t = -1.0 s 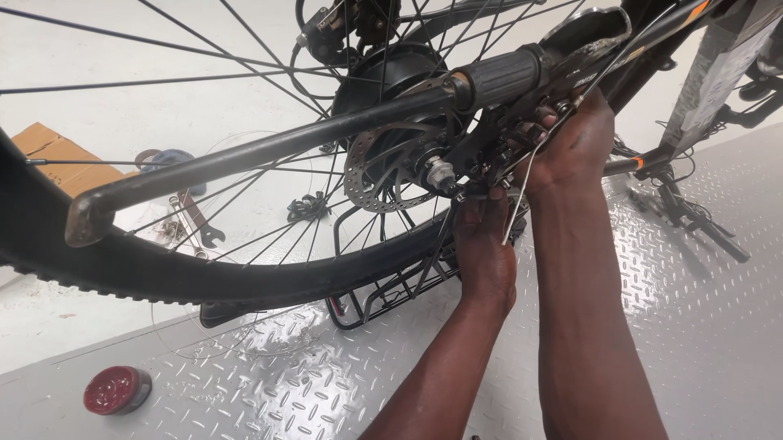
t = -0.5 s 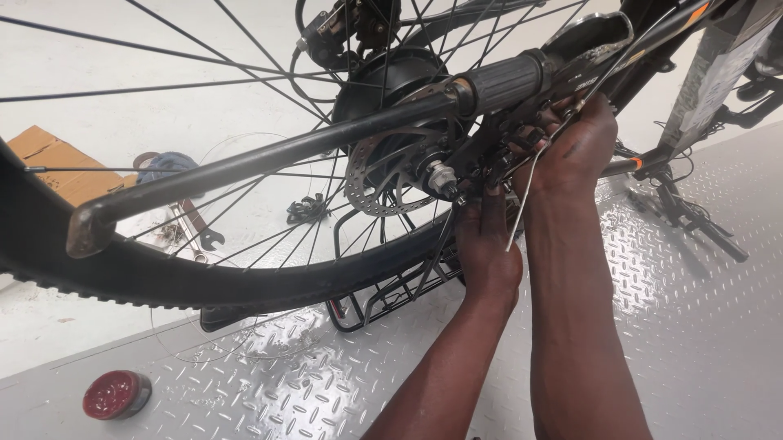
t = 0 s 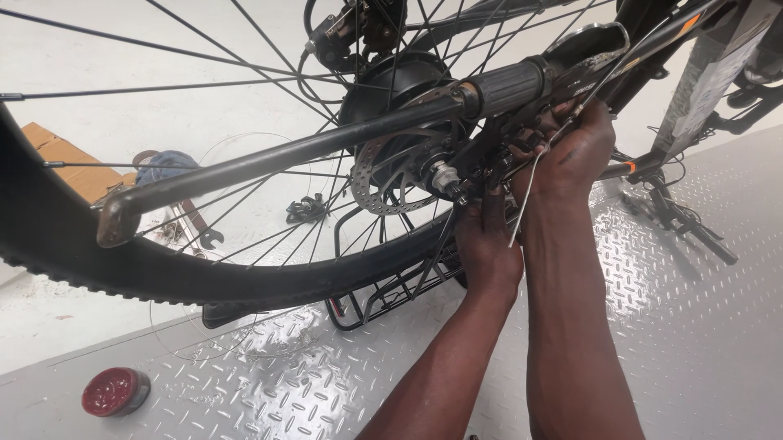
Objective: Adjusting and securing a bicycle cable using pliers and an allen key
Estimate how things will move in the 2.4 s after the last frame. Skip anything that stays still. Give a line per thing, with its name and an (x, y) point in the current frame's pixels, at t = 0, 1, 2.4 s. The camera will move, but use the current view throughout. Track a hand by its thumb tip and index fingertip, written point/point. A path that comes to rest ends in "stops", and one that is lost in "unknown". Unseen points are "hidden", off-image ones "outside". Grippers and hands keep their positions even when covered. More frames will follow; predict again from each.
metal hand tool (pliers): (551, 134) (558, 163) (540, 195)
left hand: (495, 194)/(509, 202) (504, 179)/(519, 213) (520, 194)/(509, 177)
right hand: (564, 95)/(566, 107) (618, 119)/(582, 144) (617, 134)/(594, 169)

